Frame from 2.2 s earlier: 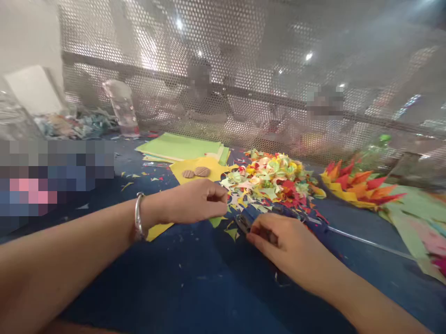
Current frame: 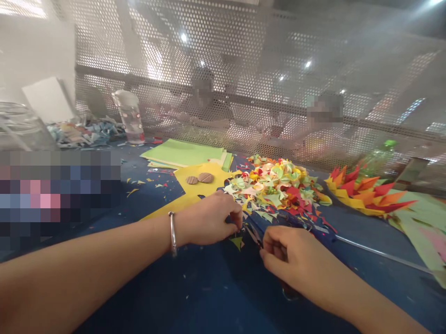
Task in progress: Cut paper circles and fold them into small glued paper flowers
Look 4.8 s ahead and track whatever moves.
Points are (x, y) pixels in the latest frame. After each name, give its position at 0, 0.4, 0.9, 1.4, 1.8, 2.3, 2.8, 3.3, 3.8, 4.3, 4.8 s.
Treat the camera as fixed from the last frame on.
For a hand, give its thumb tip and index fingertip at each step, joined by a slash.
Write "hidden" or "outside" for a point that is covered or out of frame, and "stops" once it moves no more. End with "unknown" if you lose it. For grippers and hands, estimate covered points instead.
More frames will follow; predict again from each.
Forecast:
green and yellow paper circles: hidden hidden hidden hidden (218, 228) (244, 214) (259, 219) (258, 221) (257, 215) stops
dark thread snips: (259, 241) (261, 241) (260, 242) (262, 242) (262, 241) (274, 258) stops
left hand: (235, 229)/(238, 231) (235, 226)/(239, 226) (233, 235)/(229, 237) (230, 224)/(227, 229) (206, 223)/(218, 222) (247, 212)/(244, 210) (260, 217)/(251, 218) (261, 221)/(251, 224) (259, 214)/(246, 217) (264, 216)/(249, 216) (264, 215)/(249, 218)
right hand: (270, 255)/(271, 264) (272, 255)/(272, 263) (270, 255)/(271, 262) (270, 253)/(270, 258) (268, 251)/(270, 258) (263, 245)/(268, 254) (264, 229)/(267, 238) (272, 225)/(270, 233) (276, 217)/(275, 223) (266, 223)/(266, 230) (268, 222)/(266, 230)

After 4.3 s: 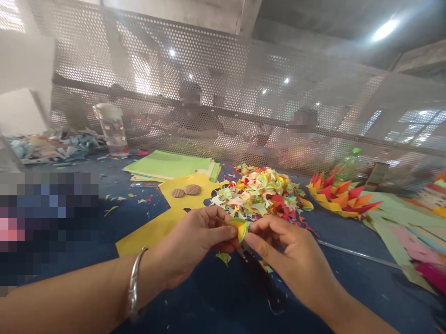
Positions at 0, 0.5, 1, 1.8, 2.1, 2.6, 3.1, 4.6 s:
green and yellow paper circles: (240, 229) (240, 228) (245, 233) (246, 234) (245, 236) (249, 232) (248, 233) (241, 247)
left hand: (246, 229)/(232, 230) (246, 228)/(232, 231) (243, 241)/(238, 250) (195, 206)/(215, 191) (202, 200)/(212, 193) (199, 204)/(204, 209) (226, 208)/(230, 204) (237, 249)/(237, 248)
right hand: (248, 236)/(249, 243) (250, 235)/(249, 243) (253, 237)/(249, 238) (252, 238)/(250, 241) (251, 239)/(248, 241) (256, 237)/(252, 237) (254, 236)/(248, 235) (246, 246)/(244, 254)

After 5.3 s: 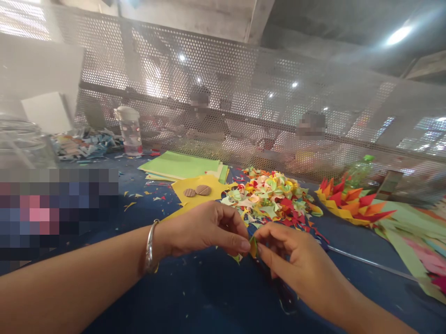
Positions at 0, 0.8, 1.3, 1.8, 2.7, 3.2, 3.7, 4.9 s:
green and yellow paper circles: (253, 247) (250, 241) (248, 246) (245, 260) (257, 239) (258, 236) stops
left hand: (253, 250)/(248, 242) (247, 239)/(248, 238) (250, 242)/(252, 237) (250, 248)/(254, 232) (245, 231)/(245, 234) (248, 235)/(248, 241) (248, 237)/(248, 240) (244, 237)/(248, 240)
right hand: (255, 245)/(256, 254) (257, 243)/(253, 249) (256, 250)/(251, 253) (255, 261)/(247, 263) (265, 243)/(260, 240) (266, 243)/(259, 238) stops

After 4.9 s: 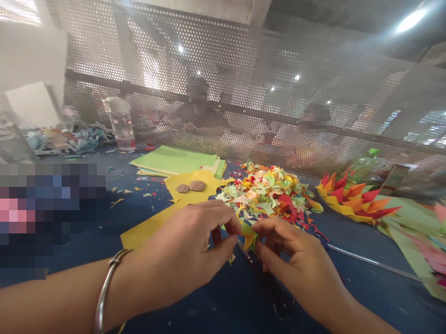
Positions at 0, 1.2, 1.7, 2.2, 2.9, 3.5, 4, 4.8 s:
green and yellow paper circles: (248, 235) (249, 235) (249, 235) (248, 239) (248, 239) (247, 242) (244, 239) (240, 245)
left hand: (233, 238)/(238, 241) (233, 239)/(239, 243) (233, 239)/(239, 243) (242, 248)/(242, 242) (236, 242)/(243, 245) (236, 244)/(242, 246) (233, 247)/(238, 248) (223, 252)/(233, 255)
right hand: (256, 242)/(250, 236) (257, 240)/(250, 237) (257, 242)/(251, 238) (255, 243)/(249, 238) (255, 243)/(249, 239) (250, 246)/(247, 248) (249, 244)/(244, 248) (245, 248)/(238, 251)

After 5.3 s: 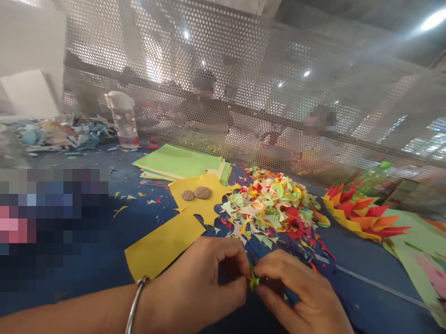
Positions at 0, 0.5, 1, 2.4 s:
left hand: (235, 285)/(245, 290) (241, 284)/(248, 291) (235, 287)/(241, 291) (230, 292)/(237, 296)
right hand: (260, 284)/(256, 287) (267, 286)/(259, 296) (260, 286)/(254, 301) (259, 294)/(256, 310)

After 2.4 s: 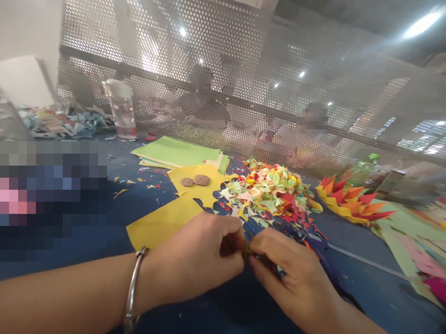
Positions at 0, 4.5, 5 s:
left hand: (229, 257)/(236, 260) (232, 246)/(242, 249) (229, 248)/(239, 252)

